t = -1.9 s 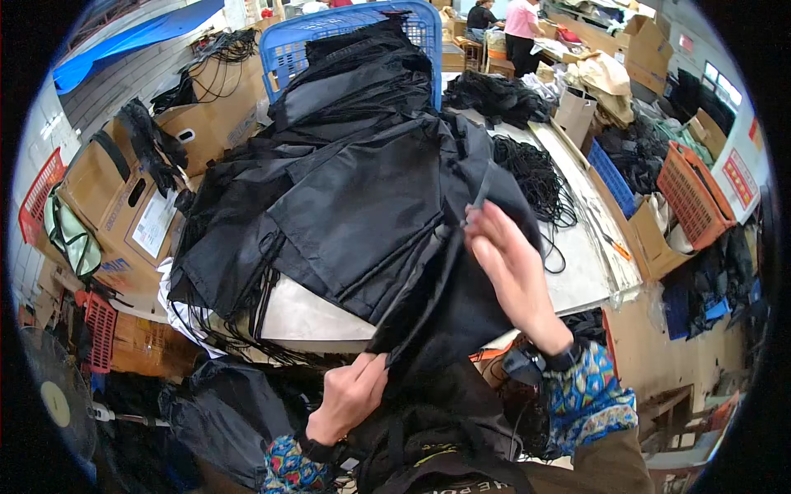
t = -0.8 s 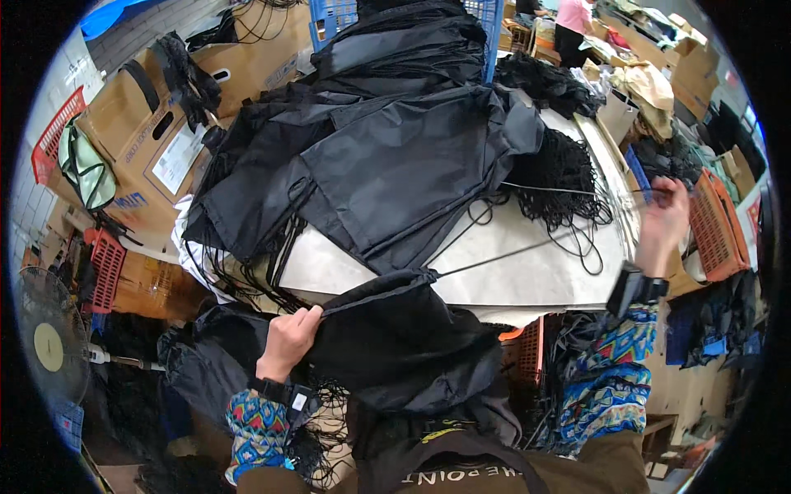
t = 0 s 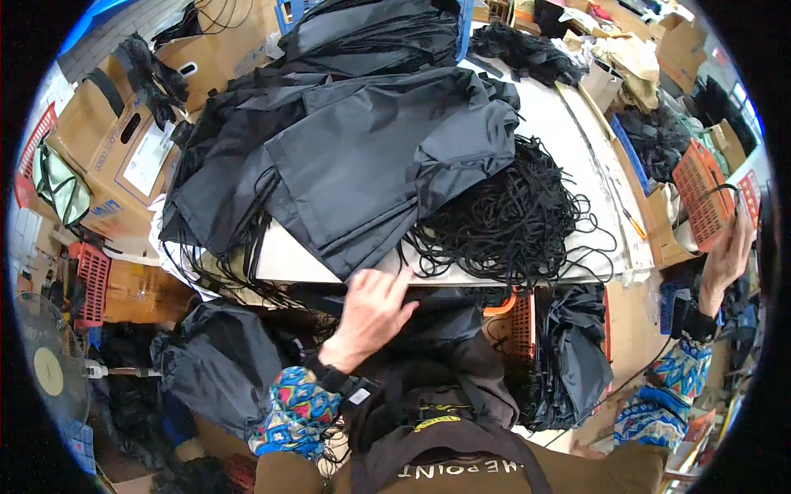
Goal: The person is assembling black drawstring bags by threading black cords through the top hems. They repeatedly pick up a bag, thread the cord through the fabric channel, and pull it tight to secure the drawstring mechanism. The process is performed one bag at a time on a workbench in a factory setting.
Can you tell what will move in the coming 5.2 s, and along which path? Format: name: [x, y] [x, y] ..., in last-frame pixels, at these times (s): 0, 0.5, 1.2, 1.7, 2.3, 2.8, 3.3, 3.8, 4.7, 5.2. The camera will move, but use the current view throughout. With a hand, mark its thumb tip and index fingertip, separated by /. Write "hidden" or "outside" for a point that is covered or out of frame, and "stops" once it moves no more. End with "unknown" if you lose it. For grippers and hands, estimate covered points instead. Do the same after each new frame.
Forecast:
black nylon drawstring bag: [414, 327] [413, 347] [353, 342] [324, 391] [250, 383] [193, 169] [239, 184] [241, 186] [242, 195] [242, 195]
long thin metal threading rod: hidden hidden [569, 215] hidden hidden [542, 276] [560, 279] [567, 250] [588, 252] [590, 243]
black drawstring cord: [593, 262] [406, 312] [265, 327] [315, 323] [201, 399] [155, 257] hidden hidden hidden hidden
black drawstring cord: hidden hidden hidden hidden [516, 279] [516, 279] [516, 279] [516, 279] [518, 279] [494, 286]
left hand: [411, 308]/[408, 270] [396, 324]/[386, 331] [191, 349]/[195, 352] [188, 413]/[184, 402] [190, 395]/[193, 396] [64, 239]/[64, 240] [147, 224]/[129, 237] [176, 215]/[180, 209] [452, 298]/[463, 294] [334, 438]/[322, 448]
right hand: [733, 220]/[740, 204] [638, 252]/[635, 232] [572, 210]/[572, 201] [525, 215]/[486, 191] [536, 188]/[525, 167] [528, 255]/[522, 239] [555, 276]/[550, 268] [562, 268]/[564, 266] [582, 263]/[572, 254] [589, 265]/[574, 250]

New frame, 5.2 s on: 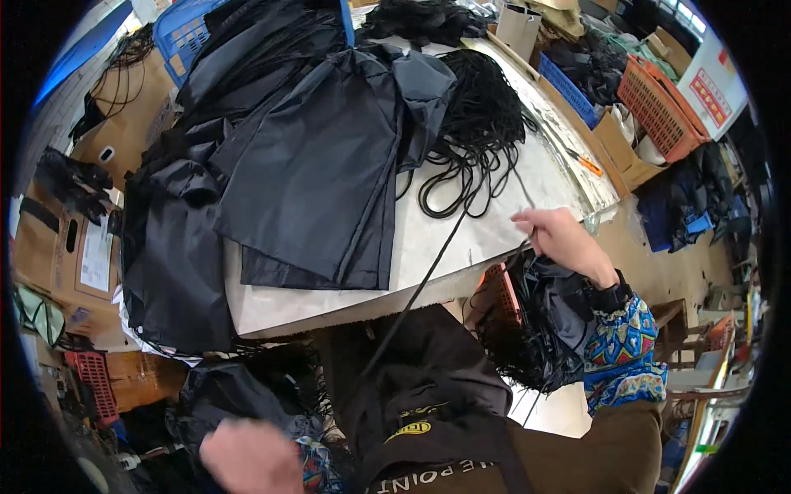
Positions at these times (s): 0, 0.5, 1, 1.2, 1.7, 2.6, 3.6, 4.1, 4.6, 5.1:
long thin metal threading rod: [531, 205] [596, 228] [609, 168] [632, 120] [406, 276] [460, 268] [381, 345] stops
black drawstring cord: [418, 294] [413, 272] [514, 244] [553, 230] [384, 321] [347, 309] [367, 339] stops
left hand: [272, 483]/[274, 490] [397, 359]/[402, 354] [261, 485]/[278, 482] outside [367, 326]/[383, 331] [282, 348]/[288, 336] [357, 345]/[364, 339] stops
right hand: [536, 229]/[515, 217] [542, 235]/[539, 257] [587, 143]/[576, 158] [612, 102]/[600, 112] [405, 334]/[410, 331] [470, 274]/[459, 261] [405, 357]/[393, 345] [401, 361]/[390, 348] [402, 359]/[391, 348] [405, 356]/[391, 345]

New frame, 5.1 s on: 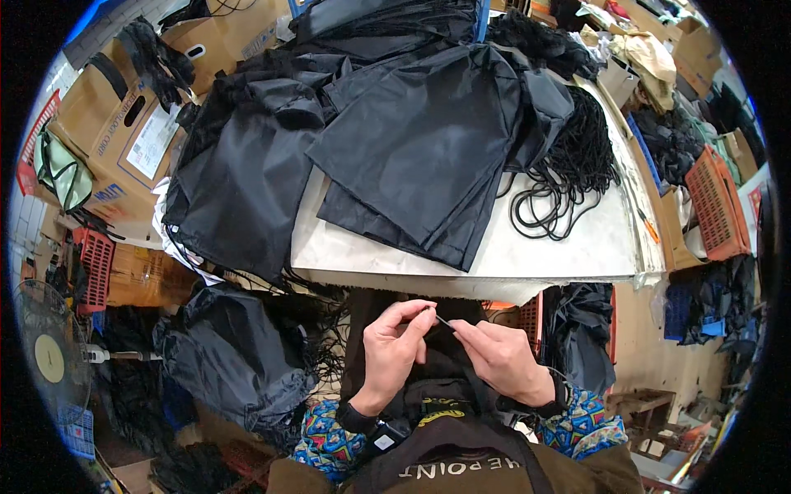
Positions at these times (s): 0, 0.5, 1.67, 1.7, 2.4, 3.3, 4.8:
black nylon drawstring bag: [417, 142] [417, 142] [423, 168] [423, 167] [423, 165] [439, 110] [422, 140]
long thin metal threading rod: [446, 324] hidden [477, 248] [481, 244] [555, 329] [516, 241] [638, 293]
black drawstring cord: [431, 309] hidden [471, 235] [474, 233] [473, 260] [498, 223] [551, 256]
left hand: [429, 314]/[432, 306] [450, 284]/[449, 283] [449, 261]/[450, 267] [449, 259]/[454, 268] [465, 259]/[465, 266] [458, 177]/[458, 201] [391, 239]/[401, 218]
right hand: [464, 340]/[457, 324] [540, 389]/[535, 391] [470, 264]/[472, 265] [474, 262]/[476, 263] [486, 284]/[489, 284] [544, 274]/[534, 275] [651, 304]/[639, 300]

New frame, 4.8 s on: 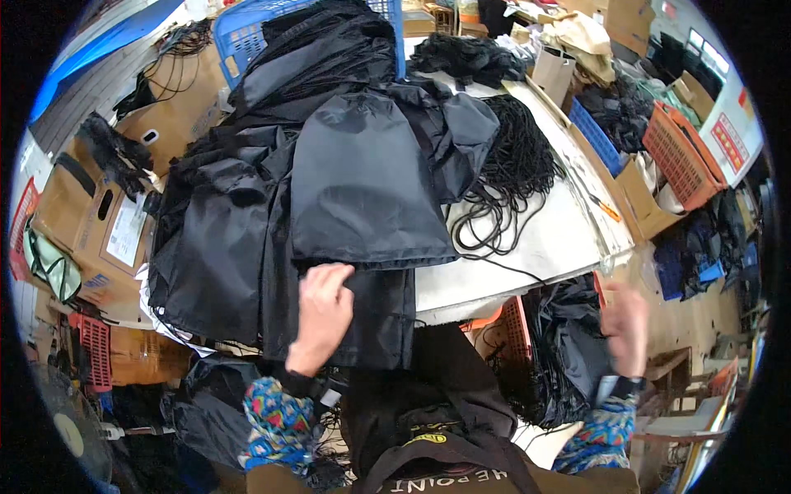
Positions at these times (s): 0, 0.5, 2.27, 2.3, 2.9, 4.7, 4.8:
black nylon drawstring bag: [365, 185] [358, 181] [362, 200] [362, 201] [364, 203] [429, 172] [427, 168]
long thin metal threading rod: [606, 278] [461, 260] [425, 300] [425, 301] [466, 302] hidden hidden
black drawstring cord: [507, 267] [458, 265] [426, 290] [426, 290] [463, 314] [588, 241] [591, 242]
left hand: [343, 289]/[348, 269] [426, 249]/[427, 263] [399, 274]/[404, 286] [400, 275]/[405, 287] [436, 288]/[432, 302] [382, 259]/[384, 272] [380, 249]/[390, 253]
right hand: [621, 285]/[609, 284] [446, 268]/[445, 259] [436, 312]/[433, 300] [435, 313]/[433, 300] [488, 305]/[484, 300] unknown

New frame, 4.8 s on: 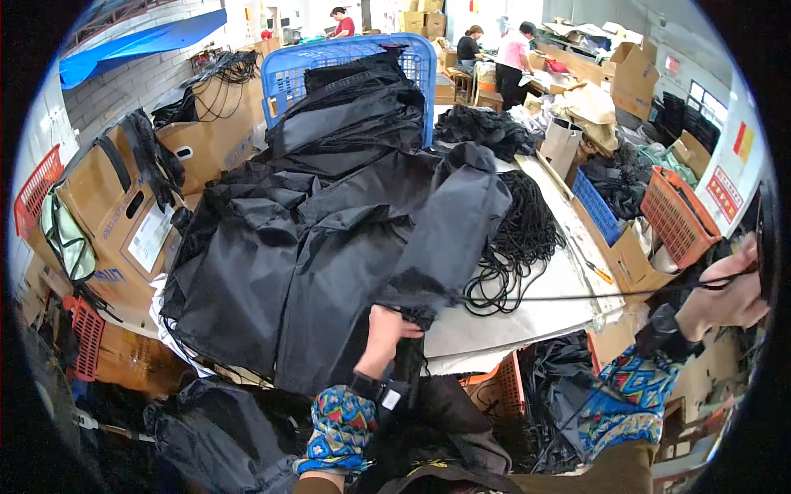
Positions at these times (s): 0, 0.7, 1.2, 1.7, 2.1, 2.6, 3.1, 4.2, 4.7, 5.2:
black nylon drawstring bag: [445, 235] [382, 235] [392, 243] [399, 269] [378, 242] [367, 246] [394, 261] [382, 276] stops
long thin metal threading rod: hidden hidden [469, 314] [579, 305] [598, 294] [516, 304] [485, 330] [522, 289] [522, 249] hidden
black drawstring cord: [581, 296] [385, 349] [316, 354] hidden hidden hidden hidden hidden hidden hidden
black drawstring cord: hidden hidden hidden [524, 299] [549, 289] [506, 304] [471, 326] [462, 327] [324, 413] [475, 294]
left hand: [397, 302]/[406, 306] [417, 280]/[431, 293] [371, 311]/[354, 311] [373, 401]/[363, 392] [357, 321]/[365, 303] [418, 300]/[424, 279] [453, 336]/[455, 319] [329, 485]/[339, 485] [144, 463]/[159, 469] [411, 332]/[416, 351]
right hand: [762, 256]/[757, 244] [597, 304]/[601, 285] [466, 326]/[467, 310] [554, 313]/[553, 315] [595, 300]/[601, 288] [531, 309]/[531, 304] [488, 334]/[486, 329] [526, 296]/[519, 275] [525, 260]/[528, 261] [566, 253]/[566, 260]

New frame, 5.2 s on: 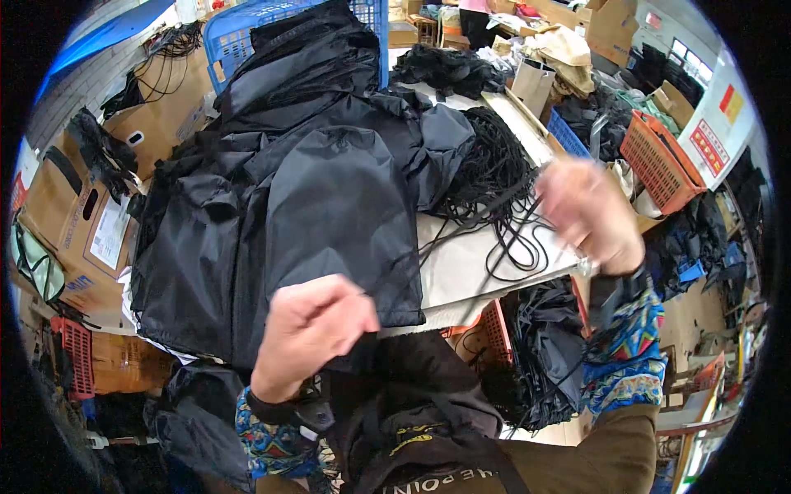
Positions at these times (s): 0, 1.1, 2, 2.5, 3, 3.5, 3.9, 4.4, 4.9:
long thin metal threading rod: hidden [664, 282] [553, 305] [489, 312] [418, 337] [410, 349] stops
black drawstring cord: [433, 245] [612, 212] [435, 255] [429, 299] [383, 330] [394, 336] [398, 337] stops
left hand: [358, 296]/[367, 319] [491, 208]/[491, 213] [427, 287]/[435, 293] [432, 309]/[445, 302] [383, 340]/[391, 333] [390, 346]/[390, 338] [395, 348]/[392, 339] [394, 351]/[392, 343] [400, 350]/[406, 339]

